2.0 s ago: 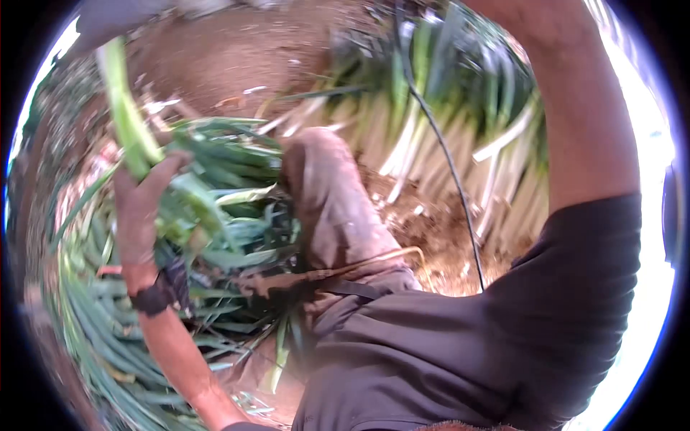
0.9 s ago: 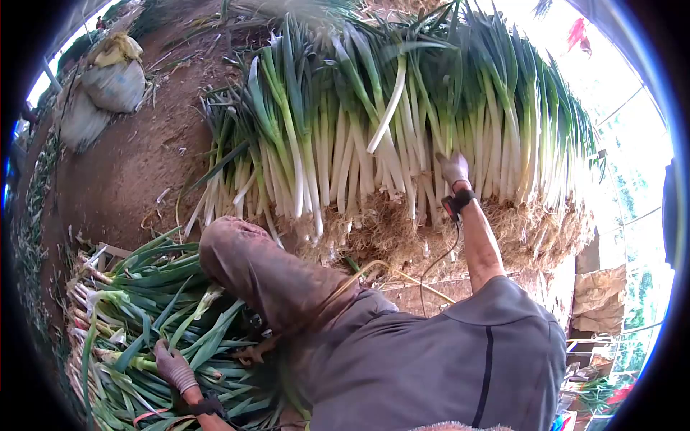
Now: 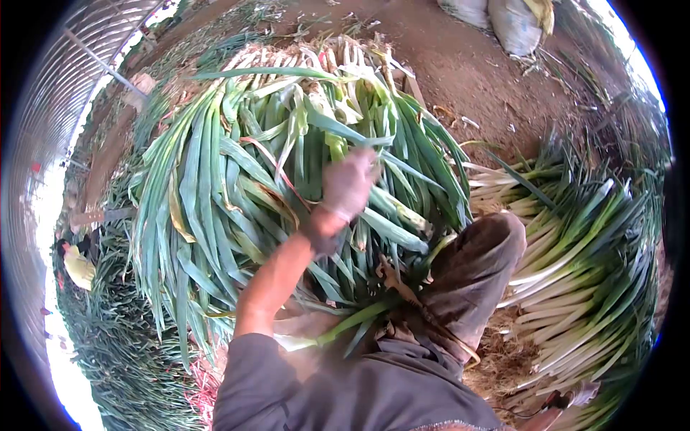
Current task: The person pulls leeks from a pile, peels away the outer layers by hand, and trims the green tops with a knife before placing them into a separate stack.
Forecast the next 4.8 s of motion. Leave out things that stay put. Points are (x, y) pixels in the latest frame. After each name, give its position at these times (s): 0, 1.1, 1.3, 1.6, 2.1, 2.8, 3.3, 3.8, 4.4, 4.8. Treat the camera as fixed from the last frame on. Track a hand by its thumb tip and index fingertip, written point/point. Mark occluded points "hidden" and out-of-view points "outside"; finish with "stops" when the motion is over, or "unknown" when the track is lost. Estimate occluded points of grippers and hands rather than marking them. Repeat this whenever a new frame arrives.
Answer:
knife-like peeling tool with hose: (396, 282) (396, 282) (401, 288) (400, 286) (397, 283) (443, 182) (435, 182) (419, 186) (401, 169) (374, 163)
bunch of loose leek leaves and skins: (345, 135) (351, 139) (364, 177) (423, 226) (354, 59) hidden hidden hidden hidden hidden
left hand: (379, 164)/(368, 159) (352, 154)/(353, 142) (361, 201)/(369, 181) (404, 274)/(414, 262) (365, 102)/(340, 71) (362, 239)/(364, 235) (402, 224)/(400, 204) (438, 201)/(439, 204) (326, 135)/(311, 126) (285, 124)/(267, 106)
right hand: (597, 356)/(605, 356) (405, 291)/(408, 267) (398, 291)/(411, 270) (400, 280)/(403, 267) (405, 304)/(411, 280) (440, 216)/(438, 213) (434, 217)/(432, 212) (425, 229)/(438, 199) (408, 208)/(404, 187) (382, 196)/(380, 186)

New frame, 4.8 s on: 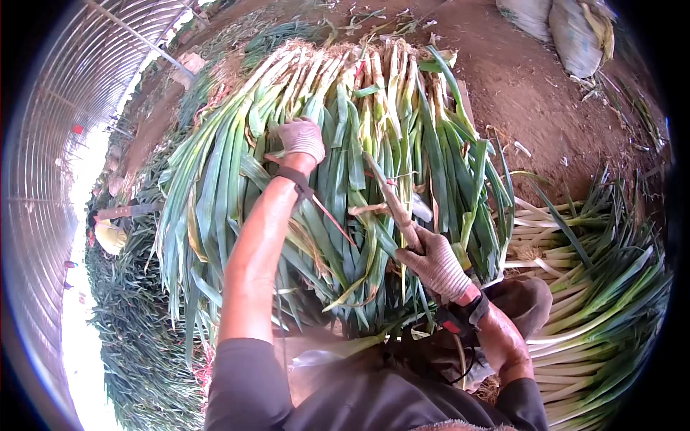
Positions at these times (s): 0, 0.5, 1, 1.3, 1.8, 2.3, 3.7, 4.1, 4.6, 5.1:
knife-like peeling tool with hose: (398, 211) (425, 208) (416, 265) (403, 291) (394, 289) (396, 269) (405, 261) (399, 285) (395, 238) (386, 166)
long leek with green leaves: (315, 108) (327, 122) (343, 170) (381, 213) (369, 201) (370, 194) (373, 184) (374, 194) (372, 186) (370, 174)
thin curved leek: hidden hidden (329, 137) (322, 155) stops
left hand: (314, 141)/(296, 119) (322, 169)/(305, 160) (349, 242)/(331, 227) (378, 280)/(364, 262) (361, 260)/(363, 260) (353, 252)/(359, 254) (351, 238)/(365, 251) (366, 256)/(368, 248) (360, 252)/(364, 246) (359, 251)/(365, 249)
right hand: (398, 253)/(400, 237) (423, 249)/(424, 222) (415, 308)/(424, 271) (405, 338)/(414, 302) (397, 328)/(402, 293) (393, 302)/(399, 273) (402, 295)/(407, 280) (401, 324)/(405, 298) (394, 274)/(400, 257) (388, 197)/(397, 194)

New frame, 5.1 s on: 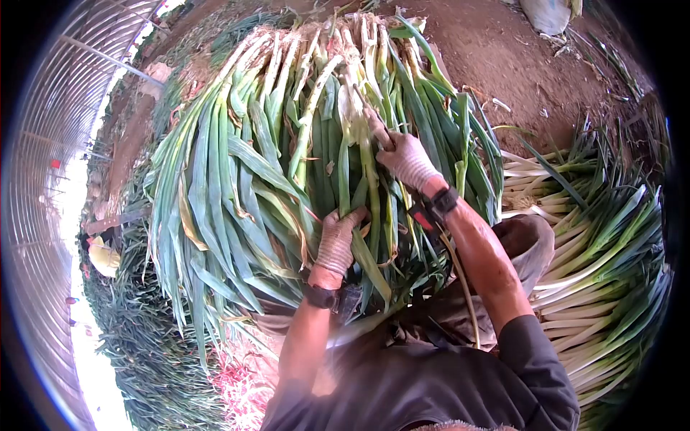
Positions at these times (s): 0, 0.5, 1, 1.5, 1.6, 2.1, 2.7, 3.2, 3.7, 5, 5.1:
knife-like peeling tool with hose: (374, 124) (420, 136) (392, 213) (422, 232) (426, 237) (411, 258) (405, 216) (411, 155) (426, 128) (413, 265) (411, 274)
long leek with green leaves: (359, 131) (389, 133) (451, 152) stops
thin curved leek: (307, 121) (307, 121) (309, 123) (406, 151) (402, 158) (383, 152) (385, 146) (386, 143) (390, 136) (403, 150) (403, 150)
thick leek with broad leaves: hidden hidden hidden (312, 120) (309, 119) (305, 109) (305, 109) (305, 109) (305, 109) (361, 181) (361, 184)
left hand: (360, 210)/(365, 208) (409, 220)/(397, 208) (310, 172)/(291, 165) (392, 233)/(386, 228) (380, 215)/(379, 216) (368, 194)/(371, 198) (368, 194)/(370, 199) (371, 194)/(373, 200) (384, 205)/(375, 202) (369, 253)/(371, 240) (368, 248)/(371, 237)
right hand: (381, 153)/(389, 151) (415, 169)/(415, 158) (400, 259)/(401, 232) (425, 281)/(426, 245) (430, 282)/(432, 247) (419, 296)/(422, 268) (408, 248)/(412, 231) (409, 185)/(417, 179) (423, 161)/(428, 159) (420, 307)/(423, 280) (418, 311)/(421, 286)

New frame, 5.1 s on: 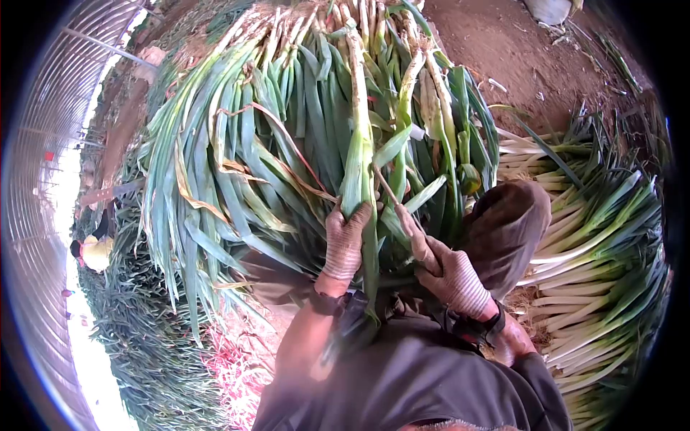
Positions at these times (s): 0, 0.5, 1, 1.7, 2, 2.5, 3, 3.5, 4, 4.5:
knife-like peeling tool with hose: (412, 230) (397, 202) (391, 185) (397, 199) (387, 156) (370, 98) (369, 77) (430, 157) (414, 117) (409, 122)
thick leek with broad leaves: (361, 135) (357, 131) (354, 129) (355, 129) (358, 123) (359, 112) (373, 119) (398, 131) (421, 120) (419, 124)
left hand: (368, 202)/(370, 192) (357, 195)/(368, 196) (354, 192)/(367, 194) (350, 193)/(366, 194) (352, 195)/(366, 196) (362, 200)/(369, 195) (385, 202)/(376, 192) (429, 223)/(415, 210) (434, 241)/(412, 224) (328, 102)/(303, 95)
right hand: (420, 268)/(422, 243) (406, 242)/(408, 218) (399, 225)/(405, 201) (404, 234)/(415, 225) (395, 192)/(406, 183) (376, 124)/(389, 122) (378, 101)/(389, 101) (443, 188)/(448, 179) (423, 153)/(428, 144) (415, 156)/(421, 152)

